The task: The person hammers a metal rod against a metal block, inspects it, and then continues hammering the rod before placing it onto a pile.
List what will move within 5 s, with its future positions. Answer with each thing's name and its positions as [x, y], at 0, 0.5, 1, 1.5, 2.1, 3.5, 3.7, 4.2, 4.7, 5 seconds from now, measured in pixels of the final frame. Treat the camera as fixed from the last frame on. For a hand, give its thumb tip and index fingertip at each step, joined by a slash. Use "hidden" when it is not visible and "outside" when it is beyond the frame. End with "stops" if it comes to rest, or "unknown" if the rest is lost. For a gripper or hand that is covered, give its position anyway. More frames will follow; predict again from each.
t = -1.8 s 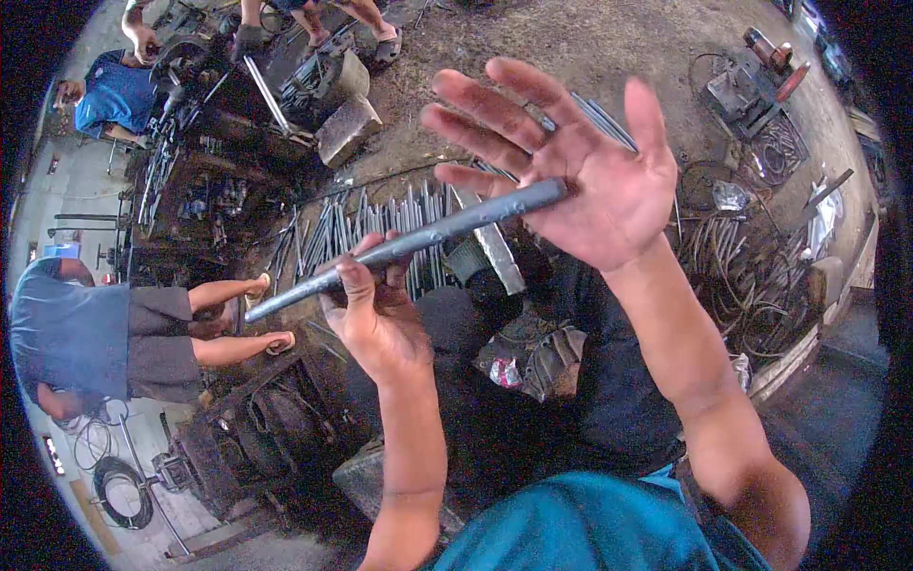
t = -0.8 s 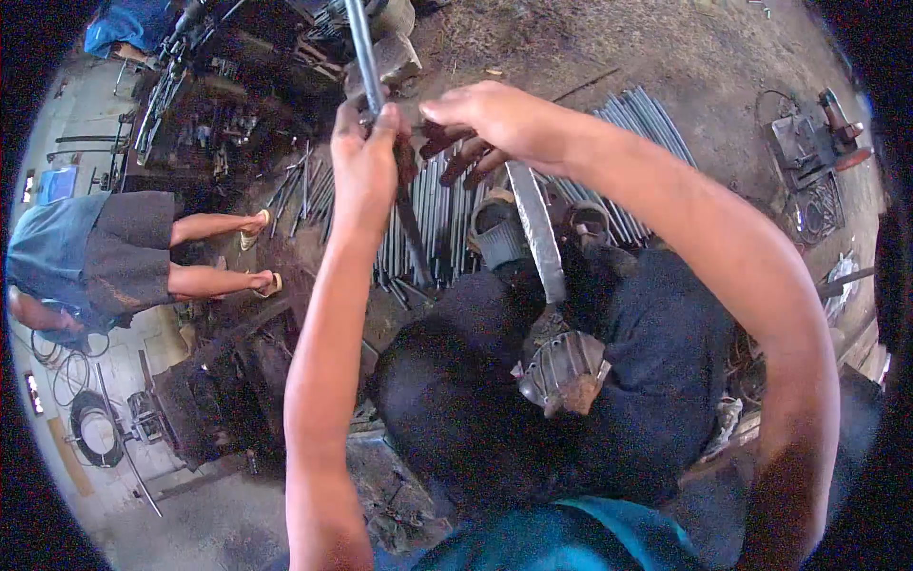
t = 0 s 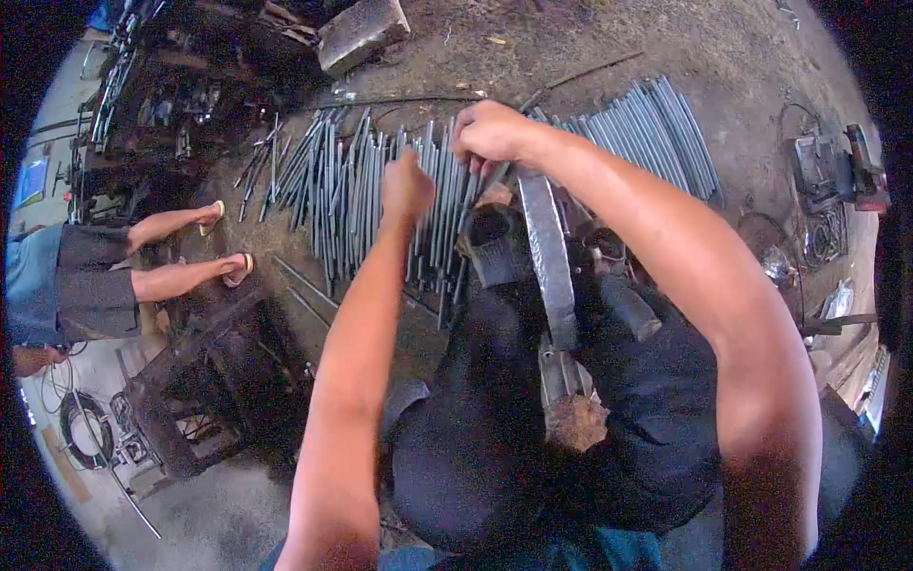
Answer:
gray metal rod: hidden hidden hidden [679, 175] [680, 158] [416, 265] [418, 259] [425, 274] [439, 266] [442, 265]
ball-peen hammer with black wrapped handle: [625, 303] [625, 303] [625, 303] [625, 303] [625, 303] [666, 227] [732, 250] [658, 242] [609, 230] [683, 208]
left hand: [417, 172]/[414, 163] [615, 129]/[613, 117] [663, 161]/[666, 150] [664, 160]/[656, 155] [663, 162]/[662, 141] [506, 265]/[467, 254] [511, 270]/[469, 258] [509, 285]/[464, 273] [502, 264]/[470, 258] [513, 263]/[477, 260]
right hand: [455, 151]/[456, 154] [638, 114]/[638, 122] [680, 175]/[682, 171] [666, 189]/[685, 176] [673, 165]/[678, 173] [648, 236]/[651, 170] [731, 290]/[706, 181] [640, 291]/[660, 211] [621, 256]/[634, 246] [638, 244]/[668, 178]

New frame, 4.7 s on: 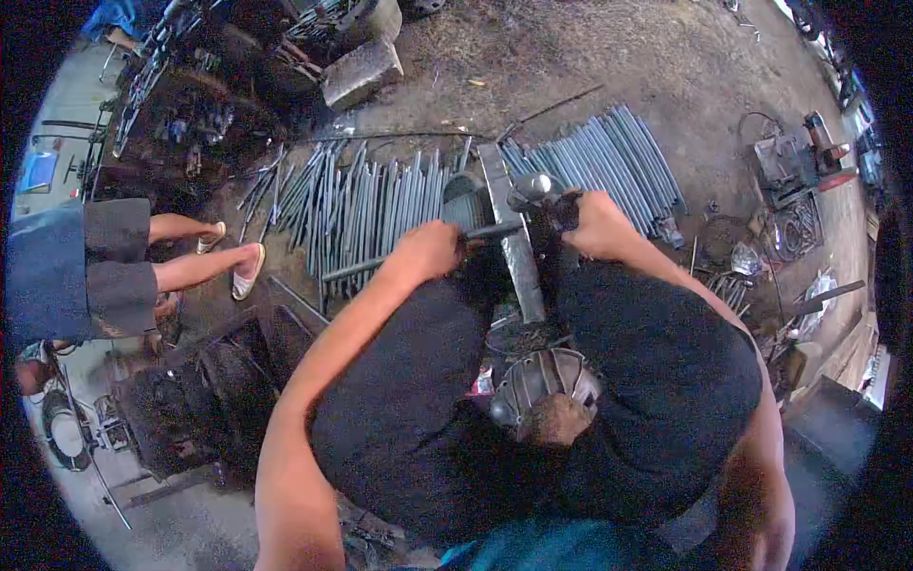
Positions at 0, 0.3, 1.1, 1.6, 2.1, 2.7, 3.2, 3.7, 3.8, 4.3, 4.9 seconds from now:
gray metal rod: [422, 250] [425, 246] [426, 252] [426, 249] [426, 243] [401, 239] [420, 228] [421, 226] [418, 225] [421, 226] [426, 224]
ball-peen hammer with black wrapped handle: [559, 207] [587, 146] [578, 210] [660, 118] [644, 140] [608, 184] [640, 137] [576, 217] [591, 192] [563, 219] [569, 217]
left hand: [474, 245]/[448, 245] [483, 241]/[454, 244] [474, 245]/[450, 248] [475, 244]/[450, 246] [480, 246]/[454, 247] [454, 245]/[427, 241] [476, 223]/[442, 229] [480, 227]/[446, 232] [476, 231]/[443, 238] [475, 227]/[447, 224] [481, 222]/[450, 221]
right hand: [573, 231]/[585, 224] [562, 181]/[576, 135] [567, 227]/[570, 206] [603, 155]/[598, 118] [613, 175]/[623, 136] [604, 201]/[610, 170] [600, 165]/[608, 146] [581, 219]/[585, 207] [587, 220]/[592, 191] [568, 237]/[578, 220] [564, 235]/[571, 216]

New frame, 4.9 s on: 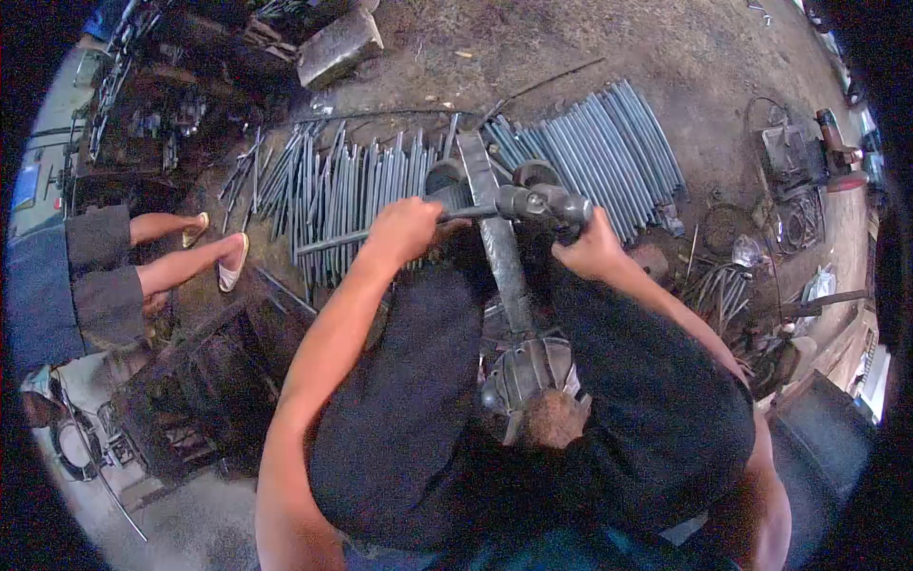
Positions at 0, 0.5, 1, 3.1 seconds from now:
gray metal rod: [404, 228] [405, 240] [404, 245] [423, 259]
ball-peen hammer with black wrapped handle: [564, 220] [650, 177] [718, 151] [561, 224]
left hand: [465, 225]/[430, 222] [464, 226]/[440, 235] [460, 217]/[430, 241] [463, 226]/[465, 237]
right hand: [558, 242]/[566, 219] [586, 204]/[586, 183] [623, 178]/[612, 162] [563, 253]/[565, 223]

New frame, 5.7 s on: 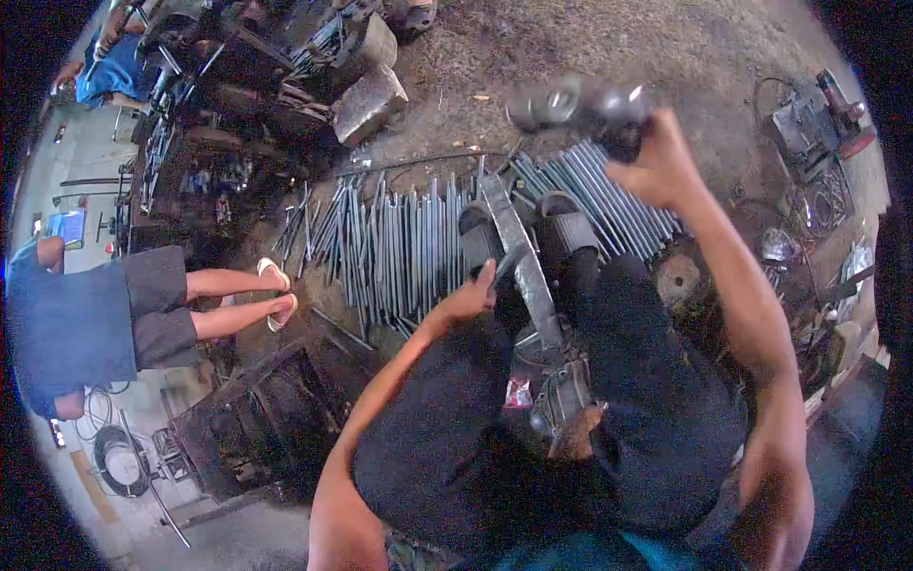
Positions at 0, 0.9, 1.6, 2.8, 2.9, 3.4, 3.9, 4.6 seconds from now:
gray metal rod: [471, 300] [470, 303] [467, 305] [459, 303] [459, 299] [454, 303] stops
ball-peen hammer with black wrapped handle: [613, 128] [664, 163] [561, 238] [572, 232] [576, 211] [572, 236] [623, 127] [564, 241]
left hand: [495, 261]/[491, 284] [490, 264]/[488, 295] [493, 281]/[484, 263] [490, 263]/[474, 292] [489, 259]/[474, 287] [495, 271]/[474, 291] [498, 276]/[474, 286] [496, 281]/[479, 285]
right hand: [604, 161]/[609, 134] [600, 216]/[592, 185] [572, 249]/[576, 224] [570, 250]/[572, 224] [592, 228]/[599, 215] [569, 250]/[570, 215] [561, 180]/[568, 145] [572, 258]/[574, 240]

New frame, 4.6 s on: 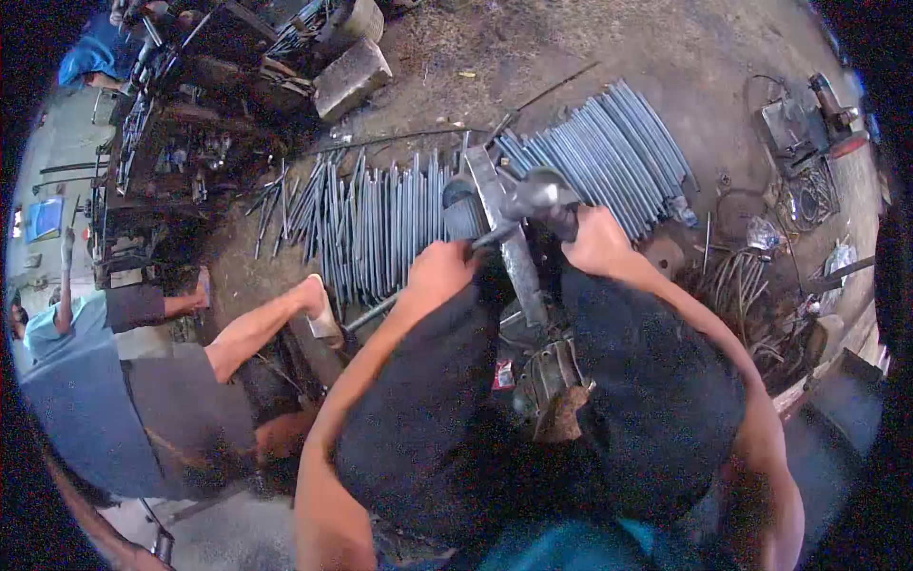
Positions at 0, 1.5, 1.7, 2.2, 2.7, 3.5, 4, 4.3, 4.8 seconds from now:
ball-peen hammer with black wrapped handle: [556, 213] [592, 76] [598, 122] [621, 49] [561, 74] [621, 104] [619, 59] [561, 187] [549, 206]
left hand: [484, 253]/[465, 258] [473, 253]/[452, 255] [472, 249]/[453, 248] [474, 256]/[458, 252] [468, 254]/[449, 253] [468, 255]/[454, 255] [467, 251]/[452, 251] [452, 256]/[446, 250] [465, 256]/[452, 252]
right hand: [565, 230]/[567, 212] [582, 106]/[598, 91] [559, 148]/[571, 123] [573, 96]/[583, 71] [559, 113]/[576, 94] [561, 152]/[577, 116] [556, 102]/[572, 58] [580, 208]/[591, 192] [548, 224]/[546, 199]

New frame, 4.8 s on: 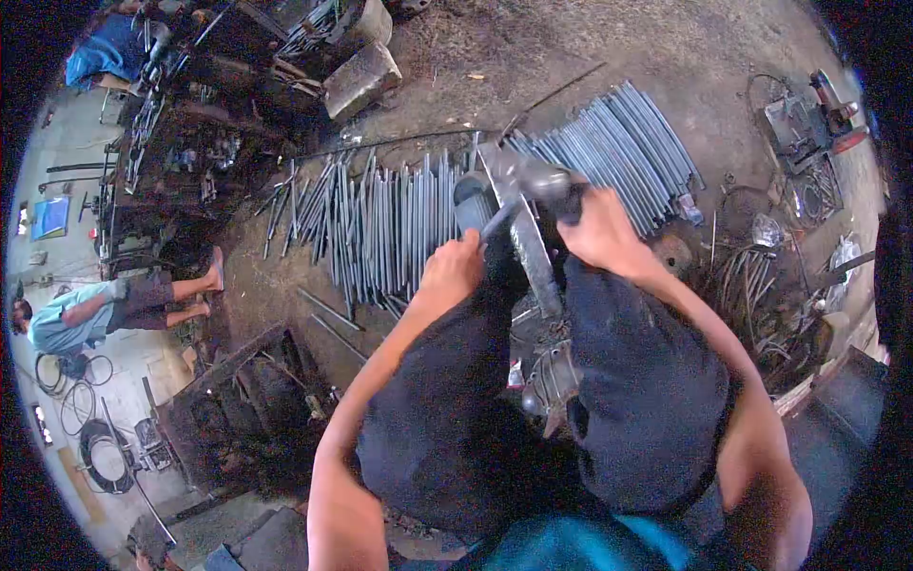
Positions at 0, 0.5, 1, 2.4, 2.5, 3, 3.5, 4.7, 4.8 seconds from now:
gray metal rod: [452, 268] [454, 265] [455, 265] [445, 271] [446, 271] [441, 271] [399, 255] [490, 360] [480, 344]
ball-peen hammer with black wrapped handle: [561, 197] [581, 109] [590, 71] [555, 183] [561, 198] [552, 183] [575, 101] [576, 137] [566, 140]
left hand: [478, 248]/[465, 245] [481, 246]/[467, 244] [485, 242]/[470, 241] [470, 247]/[464, 242] [468, 249]/[462, 245] [463, 255]/[459, 243] [448, 239]/[435, 238] [496, 284]/[500, 326] [484, 264]/[491, 298]
right hand: [560, 214]/[557, 191] [546, 149]/[551, 116] [558, 101]/[568, 77] [549, 206]/[554, 180] [563, 217]/[566, 195] [553, 203]/[552, 179] [638, 139]/[620, 98] [558, 90]/[555, 97] [547, 91]/[545, 100]

